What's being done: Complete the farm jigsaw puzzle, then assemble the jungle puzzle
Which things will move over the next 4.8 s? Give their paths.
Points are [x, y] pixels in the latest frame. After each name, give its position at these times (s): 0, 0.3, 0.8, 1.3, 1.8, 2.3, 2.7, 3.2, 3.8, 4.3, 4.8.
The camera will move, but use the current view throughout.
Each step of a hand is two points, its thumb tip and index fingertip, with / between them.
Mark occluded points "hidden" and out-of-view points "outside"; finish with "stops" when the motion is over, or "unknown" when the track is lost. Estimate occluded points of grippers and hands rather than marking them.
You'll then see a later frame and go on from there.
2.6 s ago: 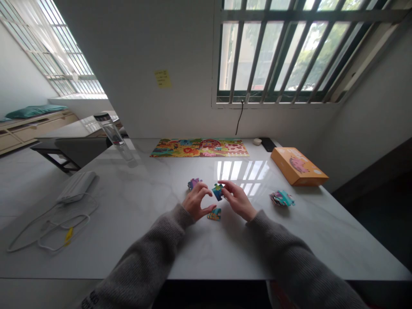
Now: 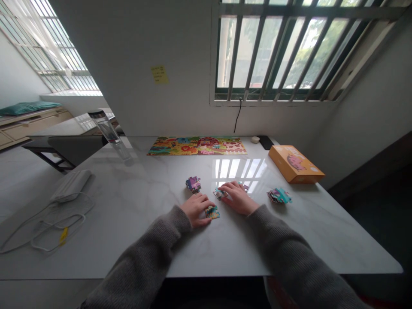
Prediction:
yellow and teal corner puzzle piece: [213, 213] [213, 216] [211, 220] [231, 229] [236, 229] stops
pale green puzzle piece: [220, 194] [218, 194] [220, 194] [220, 194] [220, 194] [218, 191] [226, 185] stops
purple and pink puzzle piece: [193, 183] [193, 183] [193, 183] [193, 183] [193, 183] [193, 183] [208, 193] [211, 198] [207, 207] [217, 193] [217, 193]
blue leaf-pattern corner puzzle piece: hidden hidden hidden hidden hidden hidden [194, 182] [194, 182] [194, 182] [193, 183] [212, 196]
left hand: [209, 220]/[214, 207] [212, 227]/[213, 209] [206, 227]/[206, 212] [199, 195]/[200, 193] [190, 189]/[190, 182] [192, 188]/[192, 183] [205, 198]/[205, 195] [208, 203]/[208, 201] [187, 185]/[188, 181] [192, 189]/[191, 183] [208, 202]/[209, 198]
right hand: [222, 197]/[217, 191] [223, 196]/[218, 192] [214, 224]/[211, 215] [235, 236]/[231, 229] [226, 207]/[221, 207] [219, 201]/[215, 199] [222, 200]/[214, 197] [216, 203]/[210, 192] [212, 209]/[210, 204] [221, 196]/[217, 191] [217, 195]/[214, 182]

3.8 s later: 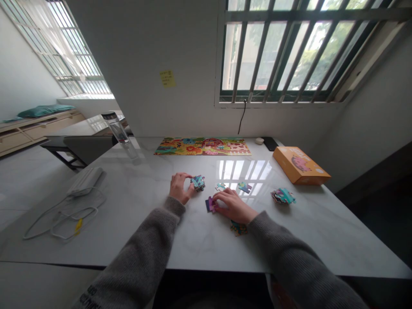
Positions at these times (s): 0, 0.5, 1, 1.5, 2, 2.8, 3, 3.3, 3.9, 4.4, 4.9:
purple and pink puzzle piece: [211, 204] [220, 192] stops
blue leaf-pattern corner puzzle piece: [198, 181] [198, 181] [216, 193] [219, 195] [212, 203] [212, 204] [212, 204] [211, 204] [209, 217] [207, 228] [207, 230]
teal and blue patterned puzzle piece: hidden hidden [197, 180] [197, 180] [198, 181] [212, 190] [217, 194] [226, 193] [240, 204] stops
left hand: [192, 183]/[193, 179] [196, 187]/[196, 182] [212, 200]/[213, 195] [194, 185]/[193, 179] [195, 186]/[195, 181] [209, 198]/[207, 195] [213, 203]/[211, 199] [210, 210]/[211, 198] [206, 226]/[204, 221] [203, 235]/[207, 229] [206, 233]/[208, 221]
right hand: [216, 207]/[213, 202] [224, 195]/[221, 190] [221, 193]/[218, 180] [223, 194]/[217, 187] [219, 199]/[211, 193] [220, 196]/[216, 183] [219, 195]/[214, 187] [230, 192]/[226, 188] [245, 204]/[241, 196] [239, 235]/[233, 226] [235, 239]/[230, 230]

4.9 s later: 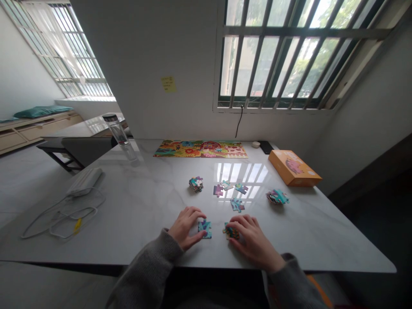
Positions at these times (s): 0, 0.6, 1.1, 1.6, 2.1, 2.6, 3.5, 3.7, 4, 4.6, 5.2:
teal and blue patterned puzzle piece: [238, 205] [238, 205] [238, 205] [237, 204] [226, 206] [230, 197] hidden hidden hidden hidden hidden
teal and white puzzle piece: [196, 182] [196, 182] [197, 183] [197, 183] [196, 183] [197, 182] [207, 190] [213, 201] stops
teal and pink puzzle piece: hidden hidden hidden hidden hidden hidden [196, 182] [196, 182] [195, 183] [213, 196] [228, 206]
left hand: [204, 232]/[206, 220] [192, 185]/[192, 181] [194, 188]/[195, 186] [194, 189]/[195, 186] [193, 189]/[195, 185] [193, 186]/[193, 185] [203, 195]/[201, 192] [193, 187]/[192, 181] [193, 189]/[192, 183] [208, 205]/[209, 199] [194, 188]/[192, 182]
right hand: [232, 238]/[227, 229] [233, 232]/[227, 225] [228, 224]/[223, 216] [238, 193]/[236, 192] [230, 200]/[226, 198] [229, 202]/[225, 193] [212, 187]/[209, 183] [216, 195]/[212, 194] [216, 200]/[213, 197] [218, 192]/[212, 189] [233, 202]/[226, 199]

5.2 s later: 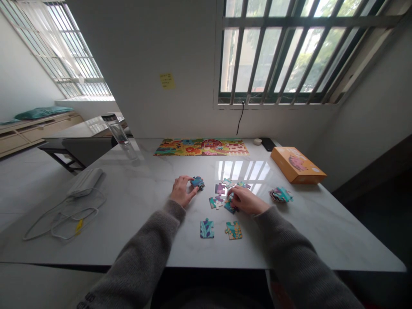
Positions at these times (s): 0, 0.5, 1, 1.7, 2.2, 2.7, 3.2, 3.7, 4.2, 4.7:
blue puzzle piece: [197, 182] [198, 183] [216, 191] [212, 176] stops
red and dark teal puzzle piece: hidden hidden [199, 183] [197, 182] [213, 183] [211, 190] [208, 183] [209, 188] [217, 178] [216, 180]
left hand: [195, 187]/[193, 181] [196, 188]/[195, 183] [200, 192]/[201, 185] [194, 186]/[194, 184] [196, 188]/[195, 179] [194, 187]/[195, 182] [202, 193]/[202, 187] [206, 198]/[203, 190] [198, 190]/[195, 182] [191, 184]/[186, 180]
right hand: [235, 201]/[228, 198] [227, 193]/[222, 190] [220, 190]/[218, 187] [217, 177]/[215, 175] [216, 184]/[213, 178] [215, 189]/[210, 183] [211, 183]/[210, 178] [210, 186]/[210, 184] [220, 177]/[220, 177] [219, 178]/[219, 179]

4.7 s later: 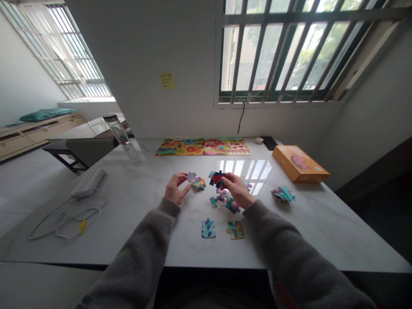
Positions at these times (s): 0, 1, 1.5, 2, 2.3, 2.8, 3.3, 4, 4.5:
red and dark teal puzzle piece: [217, 179] [218, 178] [220, 182] [219, 190] [219, 191] hidden hidden hidden hidden
purple and red puzzle piece: [192, 179] [196, 180] [198, 183] [205, 203] stops
teal and orange puzzle piece: [200, 184] [200, 184] [200, 184] [200, 184] [198, 182] [210, 187] [219, 191] hidden hidden
navy and orange puzzle piece: hidden hidden hidden hidden hidden hidden [199, 183] [211, 186] [212, 189]
left hand: [193, 184]/[188, 179] [194, 186]/[194, 182] [196, 191]/[195, 185] [200, 197]/[201, 194] [198, 187]/[196, 182] [206, 193]/[206, 190] [197, 188]/[193, 181] [206, 192]/[203, 182] [209, 196]/[205, 185]
right hand: [220, 177]/[221, 179] [221, 176]/[223, 176] [224, 179]/[225, 177] [224, 187]/[221, 185] [229, 184]/[224, 182] [216, 184]/[213, 177] [225, 186]/[219, 184] [216, 185]/[214, 183] [216, 185]/[216, 187]

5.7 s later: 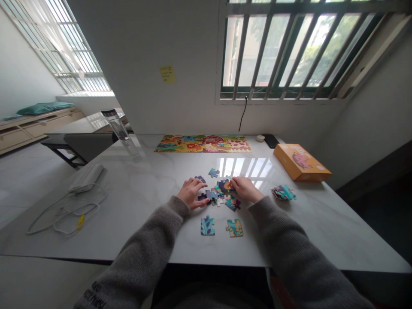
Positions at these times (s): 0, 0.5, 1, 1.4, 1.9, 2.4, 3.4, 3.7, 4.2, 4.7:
dark navy puzzle piece: [200, 179] [198, 180] [199, 181] [198, 181] [194, 184] [209, 193] [208, 187] [213, 191] [216, 200] [203, 190]
left hand: [207, 198]/[206, 186] [200, 185]/[195, 179] [200, 185]/[196, 179] [198, 186]/[194, 180] [193, 190]/[192, 182] [205, 200]/[210, 188] [209, 194]/[210, 179] [214, 199]/[217, 182] [215, 208]/[221, 195] [204, 197]/[208, 186]
right hand: [230, 180]/[233, 188] [233, 176]/[232, 178] [231, 177]/[229, 177] [230, 178]/[227, 178] [229, 180]/[225, 179] [215, 189]/[218, 193] [210, 188]/[215, 197] [222, 184]/[218, 185] [226, 201]/[219, 188] [229, 193]/[222, 184]

